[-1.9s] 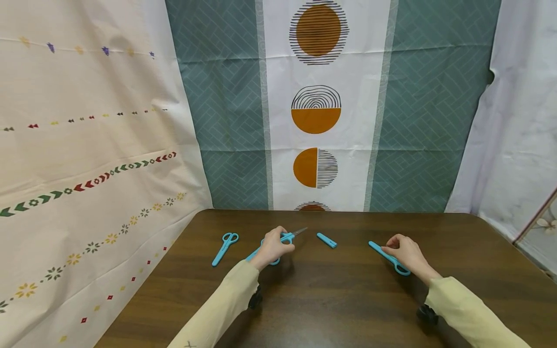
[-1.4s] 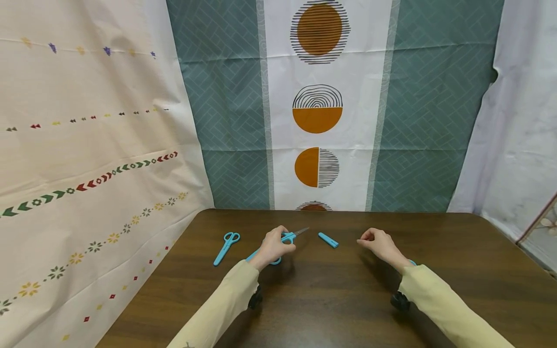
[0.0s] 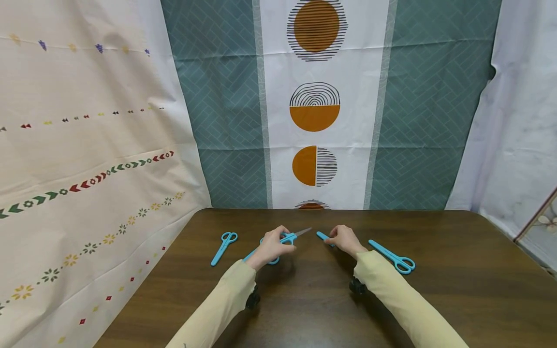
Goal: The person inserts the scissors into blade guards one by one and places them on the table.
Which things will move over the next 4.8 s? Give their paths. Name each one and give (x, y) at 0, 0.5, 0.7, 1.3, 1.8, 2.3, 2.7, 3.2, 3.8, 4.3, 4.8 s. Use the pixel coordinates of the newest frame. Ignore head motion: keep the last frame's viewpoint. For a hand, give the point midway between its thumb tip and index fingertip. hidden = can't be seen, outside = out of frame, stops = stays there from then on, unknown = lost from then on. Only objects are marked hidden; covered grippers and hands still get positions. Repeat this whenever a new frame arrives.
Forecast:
light blue scissors: (295, 236) (296, 238) (297, 238) (297, 238) (298, 238) (302, 240) (303, 240) (304, 239) (308, 238) (310, 238) (314, 237)
light blue blade guard: (325, 238) (325, 238) (326, 239) (337, 231) (340, 230) (345, 234) stops
left hand: (291, 244) (292, 246) (292, 245) (293, 246) (294, 246) (297, 247) (298, 247) (298, 246) (298, 245) (300, 244) (305, 245)
right hand: (326, 240) (327, 245) (329, 246) (336, 235) (339, 232) (340, 234) (339, 234) (337, 233) (342, 234) (342, 235) (338, 237)

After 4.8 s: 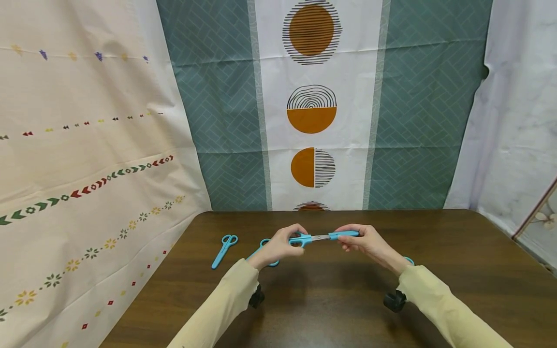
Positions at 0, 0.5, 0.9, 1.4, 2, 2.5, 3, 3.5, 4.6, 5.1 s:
light blue scissors: (312, 238) (318, 239) (318, 237) (319, 235) (325, 239) (325, 239) (327, 239) (328, 244) (329, 262) (328, 264)
light blue blade guard: (344, 234) (342, 236) (340, 235) (342, 234) (341, 238) (342, 238) (343, 238) (343, 245) (339, 262) (338, 264)
left hand: (303, 245) (311, 246) (311, 243) (312, 242) (317, 244) (319, 246) (320, 247) (323, 250) (323, 266) (322, 267)
right hand: (336, 237) (333, 238) (330, 237) (331, 236) (329, 240) (330, 240) (332, 241) (337, 246) (338, 264) (338, 266)

